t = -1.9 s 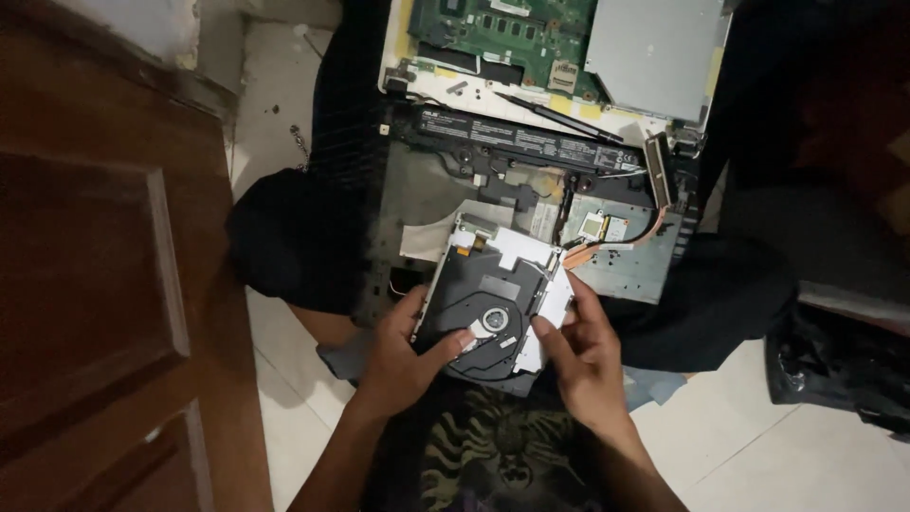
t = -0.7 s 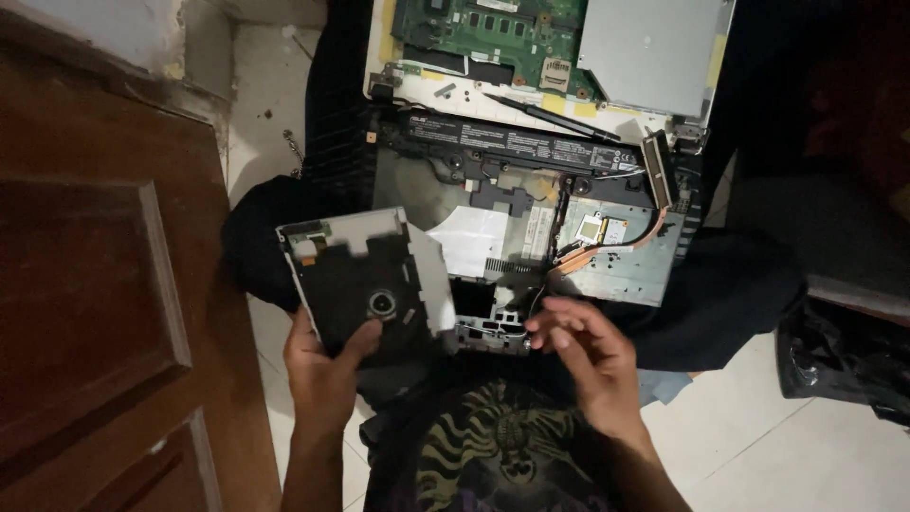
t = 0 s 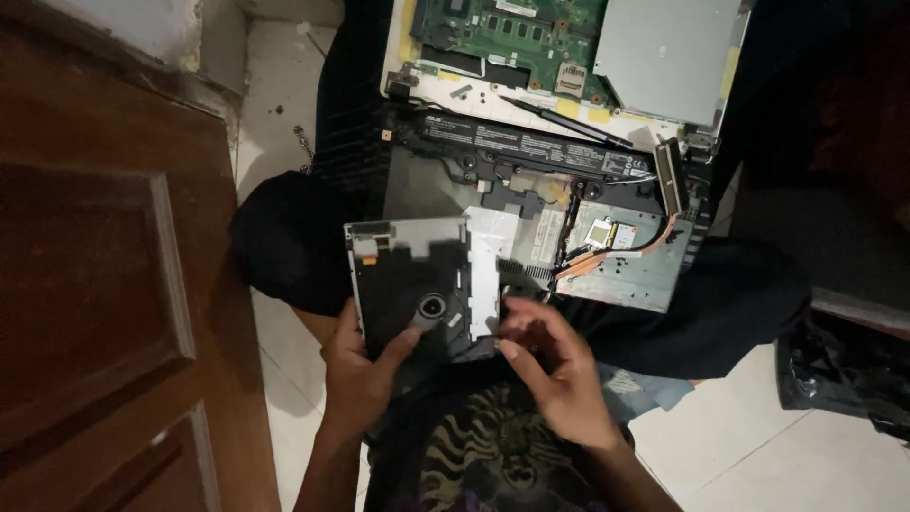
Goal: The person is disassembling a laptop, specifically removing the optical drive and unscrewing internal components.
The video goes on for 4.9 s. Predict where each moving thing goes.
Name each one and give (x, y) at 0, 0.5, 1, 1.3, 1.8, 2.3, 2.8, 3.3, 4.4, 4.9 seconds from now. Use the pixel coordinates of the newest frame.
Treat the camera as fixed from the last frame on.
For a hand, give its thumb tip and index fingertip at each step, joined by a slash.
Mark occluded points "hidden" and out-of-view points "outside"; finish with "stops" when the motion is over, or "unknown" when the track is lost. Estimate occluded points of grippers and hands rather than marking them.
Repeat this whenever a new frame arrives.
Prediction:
slim optical drive with sliding tray: (422, 292) (470, 299) (509, 271) (533, 259) (572, 238) (655, 269) (620, 225) (585, 199) (729, 259) (743, 268)
left hand: (414, 328)/(392, 289) (433, 336)/(424, 298) (459, 351)/(457, 332) (466, 357)/(466, 330) (444, 344)/(439, 326) (392, 271)/(416, 223) (342, 277)/(431, 238) (448, 301)/(461, 261) (544, 365)/(540, 370) (551, 353)/(561, 352)
right hand: (505, 346)/(506, 304) (537, 314)/(533, 332) (579, 291)/(569, 297) (617, 274)/(615, 292) (660, 283)/(674, 284) (697, 312)/(773, 253) (675, 284)/(704, 233) (682, 229)/(713, 227) (864, 317)/outside (876, 326)/outside

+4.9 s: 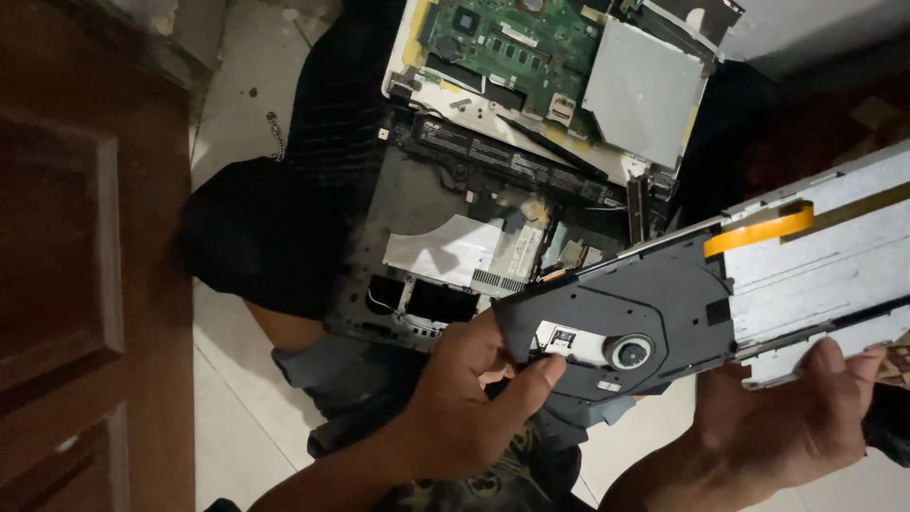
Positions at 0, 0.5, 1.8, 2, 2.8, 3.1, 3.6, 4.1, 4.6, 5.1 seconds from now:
slim optical drive with sliding tray: (722, 296) (720, 298) (708, 291) (716, 302) (724, 311) (681, 308) (662, 330) (581, 314) (304, 354) (249, 334)
left hand: (556, 363)/(561, 362) (556, 374)/(568, 337) (547, 367)/(558, 317) (546, 369)/(563, 316) (544, 369)/(554, 320) (506, 322)/(541, 291) (497, 322)/(514, 319) (440, 311)/(399, 225) (241, 341)/(259, 308) (175, 319)/(214, 284)
right hand: (818, 353)/(869, 318) (818, 358)/(877, 329) (811, 365)/(860, 346) (806, 361)/(854, 345) (822, 373)/(896, 319) (765, 341)/(771, 317) (833, 380)/(818, 298) (653, 367)/(710, 372) (384, 439)/(374, 397) (490, 278)/(497, 263)

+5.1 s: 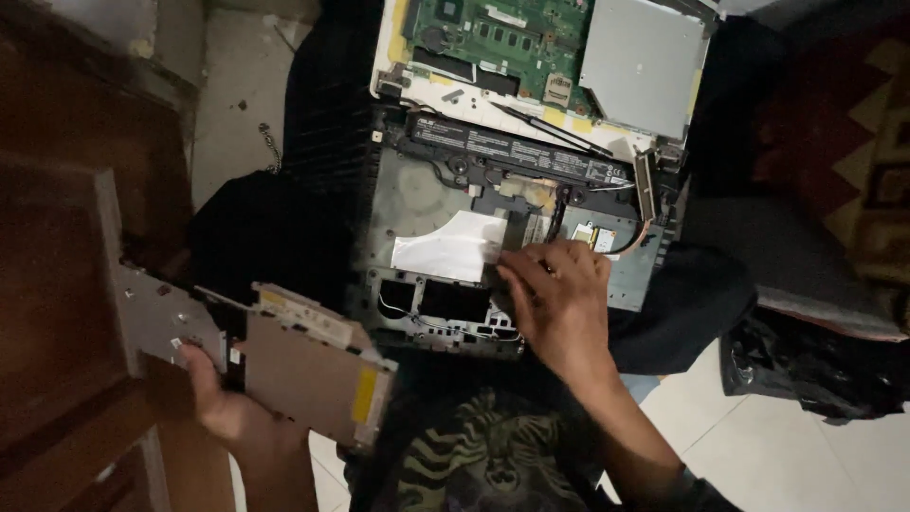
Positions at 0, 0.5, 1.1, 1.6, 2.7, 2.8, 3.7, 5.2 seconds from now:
slim optical drive with sliding tray: (263, 353) (300, 349) (293, 347) (305, 349) (456, 334) (494, 348) (522, 324) (519, 341)
left hand: (188, 347)/(223, 307) (226, 335)/(249, 309) (216, 340)/(231, 310) (235, 333)/(251, 317) (434, 290)/(432, 286) (483, 304)/(481, 295) (404, 376)/(431, 325) (443, 350)/(448, 321)
right hand: (498, 274)/(504, 259) (491, 257)/(488, 248) (532, 242)/(534, 244) (605, 253)/(606, 274) (595, 315)/(604, 249) (625, 308)/(636, 234) (634, 297)/(646, 277) (594, 295)/(600, 275)

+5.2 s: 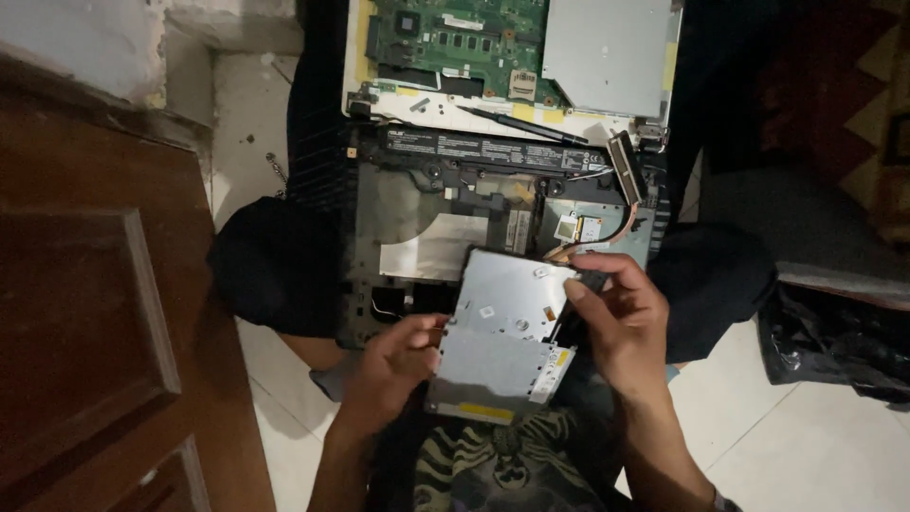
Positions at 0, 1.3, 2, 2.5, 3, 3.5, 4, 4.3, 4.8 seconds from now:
slim optical drive with sliding tray: (505, 336) (403, 288) (406, 233) (397, 217) (398, 226) (396, 231) (390, 235) (389, 235) (396, 235)
black precision screwdriver: (523, 125) (523, 125) (523, 125) (523, 125) (519, 110) (522, 116) (513, 114) (512, 93) (570, 378)
left hand: (434, 349)/(442, 321) (391, 247)/(385, 234) (401, 199)/(399, 181) (434, 253)/(414, 187) (438, 288)/(440, 194) (436, 286)/(456, 224) (437, 290)/(452, 227) (441, 293)/(447, 220) (425, 296)/(406, 262)
right hand: (570, 283)/(575, 262) (505, 323)/(517, 294) (511, 277)/(522, 238) (564, 119)/(553, 140) (544, 114)/(559, 127) (536, 149)/(542, 118) (526, 118)/(538, 129) (511, 124)/(518, 103) (535, 373)/(533, 357)

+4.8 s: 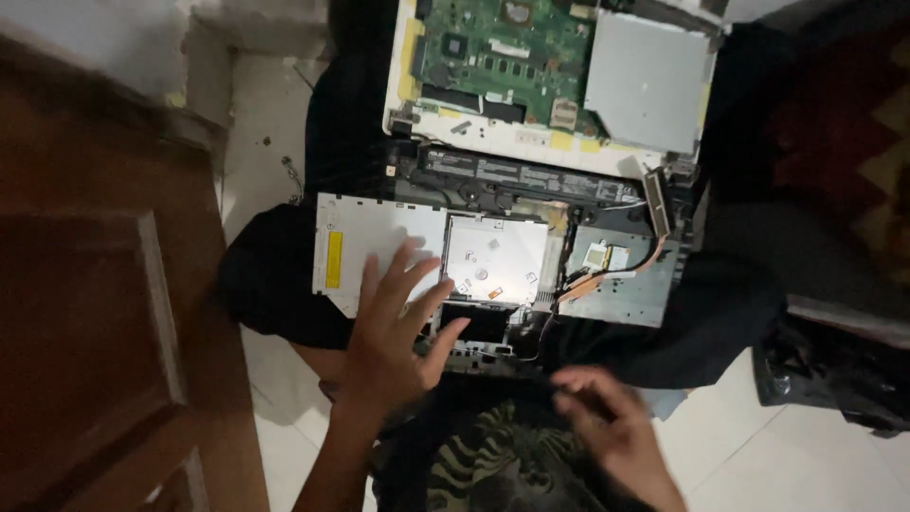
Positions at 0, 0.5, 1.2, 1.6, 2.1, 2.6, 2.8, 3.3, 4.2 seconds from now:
black precision screwdriver: (597, 404) (603, 407) (756, 169) (734, 160) (659, 357) (655, 403) (652, 409) (651, 420) (604, 416)
left hand: (464, 321)/(452, 288) (494, 384)/(479, 401) (507, 370)/(500, 366) (514, 372)/(506, 370) (562, 344)/(568, 331) (548, 384)/(559, 368) (548, 390)/(554, 383) (539, 390)/(545, 390) (523, 394)/(526, 400)
right hand: (562, 398)/(559, 381) (574, 409)/(574, 396) (764, 173)/(761, 163) (737, 157)/(731, 147) (705, 372)/(685, 350) (691, 419)/(671, 397) (690, 424)/(667, 402) (683, 435)/(664, 410) (607, 427)/(609, 409)

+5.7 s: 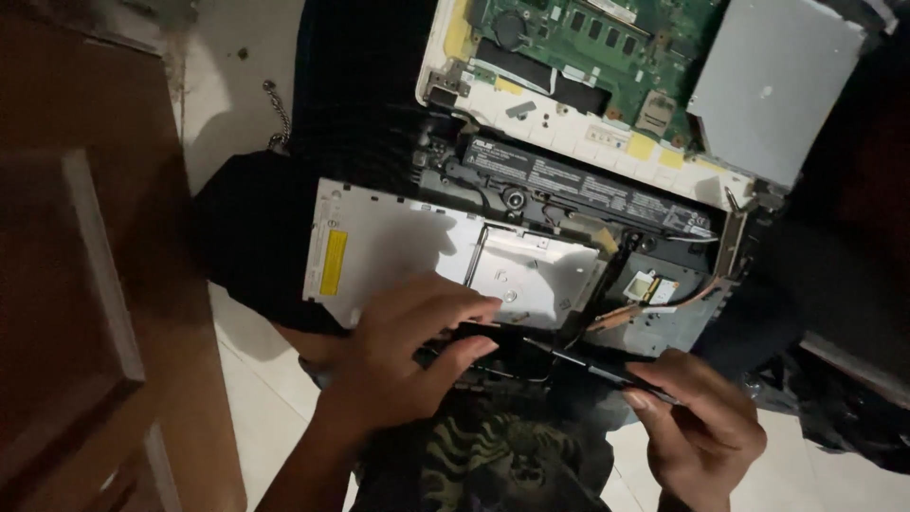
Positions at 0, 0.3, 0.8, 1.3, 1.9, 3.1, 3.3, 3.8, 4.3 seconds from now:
black precision screwdriver: (614, 375) (650, 333) (603, 280) (593, 284) (591, 276) (567, 260) (558, 258) (537, 256) (552, 257)
left hand: (492, 334)/(498, 306) (524, 291)/(504, 238) (504, 330)/(521, 216) (511, 325)/(509, 220) (501, 324)/(503, 225) stops
right hand: (628, 387)/(638, 366) (653, 335)/(651, 325) (625, 310)/(618, 298) (613, 309)/(611, 295) (604, 303)/(618, 286) (578, 285)/(585, 285) (556, 278)/(597, 308) (544, 273)/(587, 310) (570, 275)/(576, 264)

